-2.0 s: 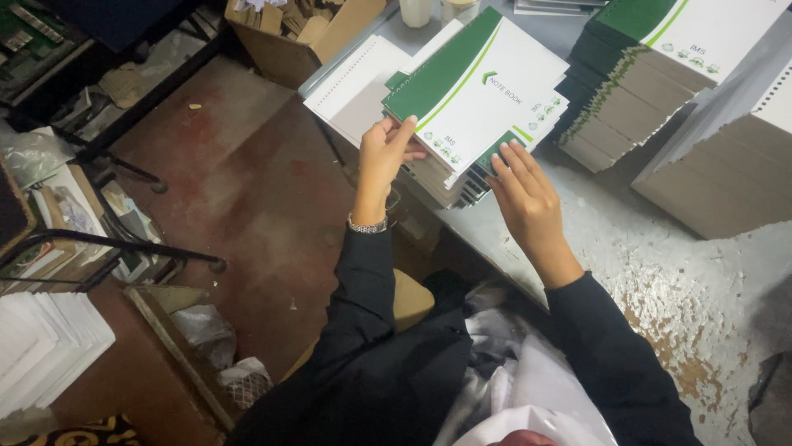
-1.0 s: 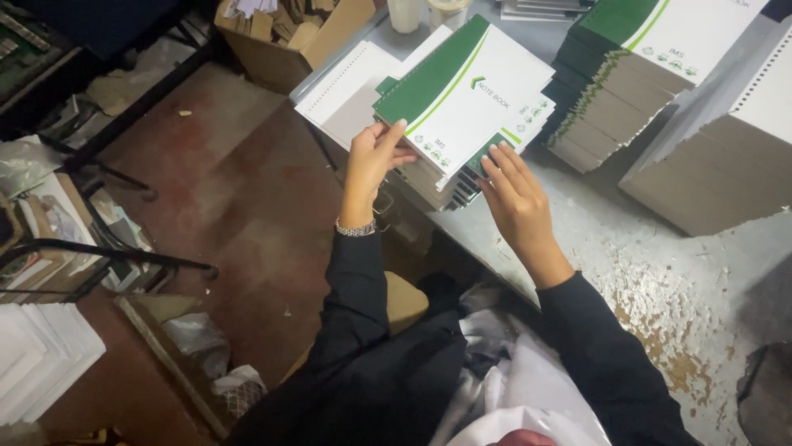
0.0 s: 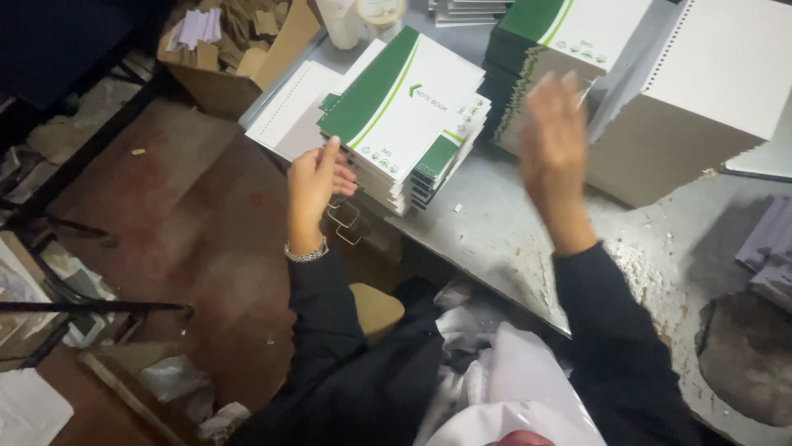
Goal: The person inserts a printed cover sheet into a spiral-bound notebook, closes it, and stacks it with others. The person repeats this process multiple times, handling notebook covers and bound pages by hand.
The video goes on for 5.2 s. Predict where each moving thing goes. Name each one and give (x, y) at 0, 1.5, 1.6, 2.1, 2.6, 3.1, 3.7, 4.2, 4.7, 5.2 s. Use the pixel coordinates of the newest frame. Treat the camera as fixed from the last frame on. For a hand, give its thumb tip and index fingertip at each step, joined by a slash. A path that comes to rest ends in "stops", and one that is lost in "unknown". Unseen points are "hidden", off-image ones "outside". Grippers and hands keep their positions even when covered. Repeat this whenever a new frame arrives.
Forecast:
green and white notebook front cover: (579, 22) (546, 275) (550, 266) (588, 263) (564, 246) (579, 241) (620, 237) stops
plain white punched back cover: (724, 62) (724, 62) (730, 67) outside (697, 308) (711, 305) stops
block of punched pages with printed title sheet: hidden outside outside outside outside outside outside outside (699, 335) (609, 325)
left hand: (333, 137)/(346, 164) (523, 257)/(501, 266) (521, 255)/(502, 258) (536, 265)/(528, 240) (509, 285)/(499, 268) (488, 276)/(482, 280) (487, 268)/(485, 279) (503, 276)/(498, 295) (618, 275)/(657, 354) (510, 275)/(527, 270)
right hand: (525, 120)/(530, 88) (669, 131)/(688, 103) (681, 120)/(687, 108) outside (643, 351)/(631, 340) (751, 340)/(756, 334) outside outside outside (678, 421)/(667, 399)

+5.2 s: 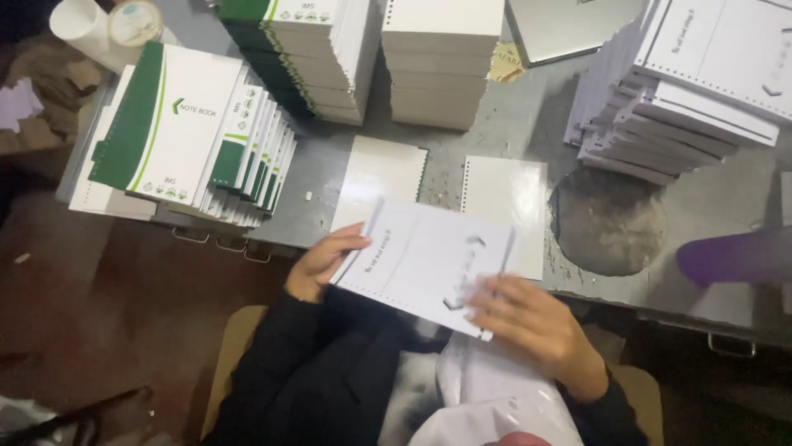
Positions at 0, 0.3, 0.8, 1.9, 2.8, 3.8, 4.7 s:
plain white punched back cover: (507, 198) (511, 216) (540, 221) (512, 212) stops
block of punched pages with printed title sheet: (424, 264) (388, 198) (358, 181) (486, 232) (515, 216) stops
left hand: (371, 242)/(389, 229) (327, 214)/(339, 197) (293, 210)/(304, 187) (432, 218)/(436, 202) (450, 198)/(459, 180) (450, 199)/(460, 183) (451, 198)/(461, 187)
right hand: (486, 330)/(477, 313) (480, 286)/(493, 244) (556, 272)/(546, 263) (532, 252)/(536, 235) (555, 246)/(554, 234) (554, 243)/(557, 233) (560, 248)/(559, 236)

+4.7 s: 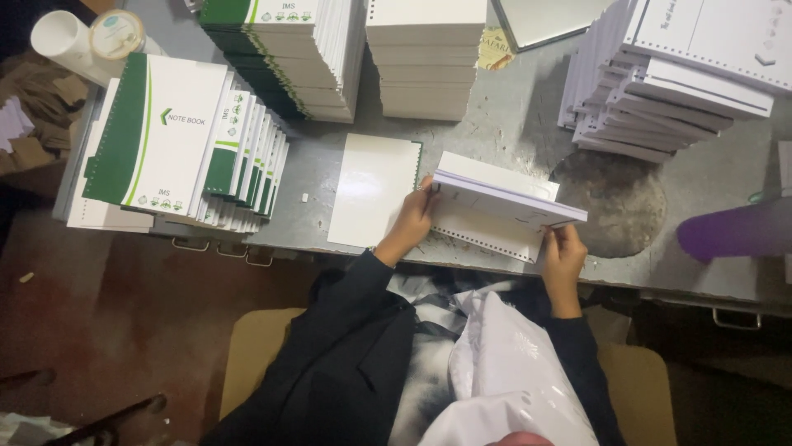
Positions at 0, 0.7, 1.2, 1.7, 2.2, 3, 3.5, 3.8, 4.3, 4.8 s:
block of punched pages with printed title sheet: (507, 204) (507, 209) (499, 195) stops
left hand: (442, 190)/(452, 179) (437, 190)/(444, 176) (444, 196)/(439, 177) stops
right hand: (555, 233)/(553, 222) (556, 234)/(554, 224) (531, 229)/(544, 212) (533, 234)/(547, 217) stops

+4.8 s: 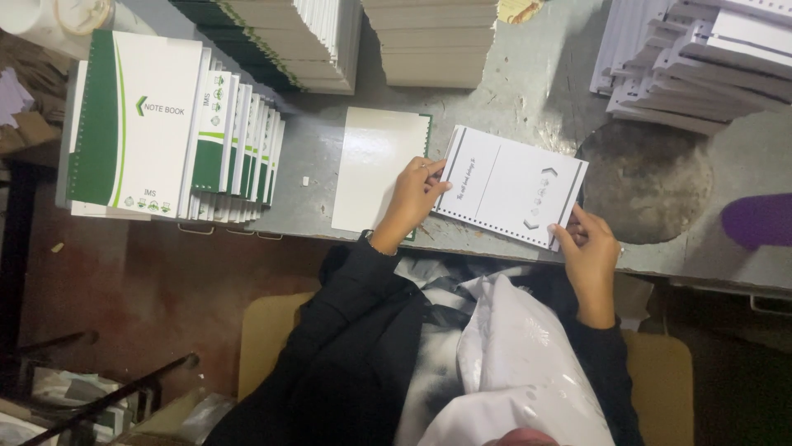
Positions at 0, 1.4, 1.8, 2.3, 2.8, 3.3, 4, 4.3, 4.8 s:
green and white notebook front cover: (380, 166) (380, 166) (380, 166) (380, 166) (380, 166) (380, 166) (476, 163) (531, 175) (513, 182)
left hand: (448, 185)/(443, 162) (441, 181)/(443, 162) (441, 181)/(444, 162) (441, 180)/(444, 163) (441, 180)/(443, 163) (358, 174)/(362, 154) (355, 188)/(357, 166) (450, 181)/(445, 165) (444, 184)/(442, 170)
right hand: (554, 227)/(574, 206) (556, 226)/(575, 208) (561, 228)/(576, 208) (561, 229)/(576, 209) (563, 227)/(575, 209) (430, 249)/(422, 228) (530, 199)/(557, 182) (582, 213)/(604, 198) (558, 215)/(580, 196)

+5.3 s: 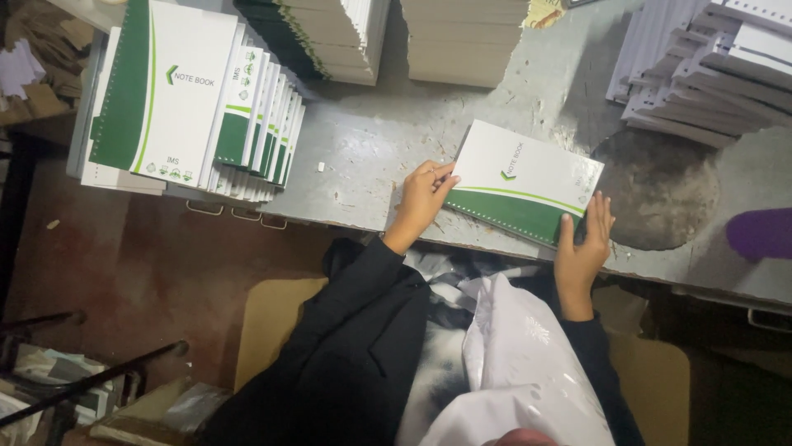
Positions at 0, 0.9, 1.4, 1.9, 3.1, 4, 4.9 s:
green and white notebook front cover: (523, 182) (522, 182) (523, 181) (520, 184) (521, 185) (500, 226) (486, 244)
left hand: (459, 179)/(455, 165) (456, 179)/(454, 166) (453, 183)/(439, 163) (457, 196)/(445, 169) (455, 192)/(448, 163) (399, 225)/(411, 241) (435, 259)/(427, 244)
right hand: (567, 217)/(591, 197) (566, 216)/(592, 196) (575, 240)/(613, 221) (565, 248)/(581, 227) (565, 234)/(583, 217) (562, 271)/(557, 272) (538, 285)/(547, 272)

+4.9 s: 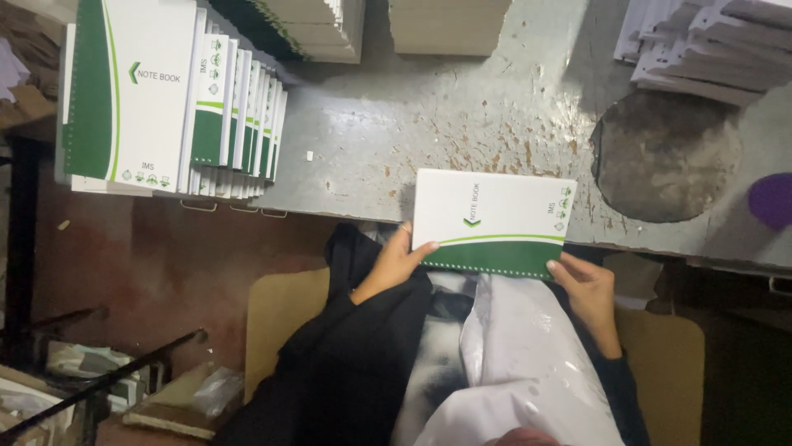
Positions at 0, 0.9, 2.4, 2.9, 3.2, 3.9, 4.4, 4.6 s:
green and white notebook front cover: (491, 224) (495, 195) (114, 102) (113, 102) (112, 99) (115, 93) (121, 79) (116, 74)
left hand: (437, 245)/(429, 229) (428, 192)/(424, 180) (49, 101)/(45, 92) (63, 99)/(64, 80) (61, 97)/(62, 78) (31, 98)/(36, 80) (32, 106)/(38, 88) (28, 102)/(26, 84)
right hand: (548, 263)/(556, 249) (552, 207)/(556, 195) (203, 143)/(218, 139) (182, 137)/(209, 136) (184, 145)/(194, 141) (206, 137)/(217, 142) (244, 149)/(249, 157) (234, 140)/(247, 157)

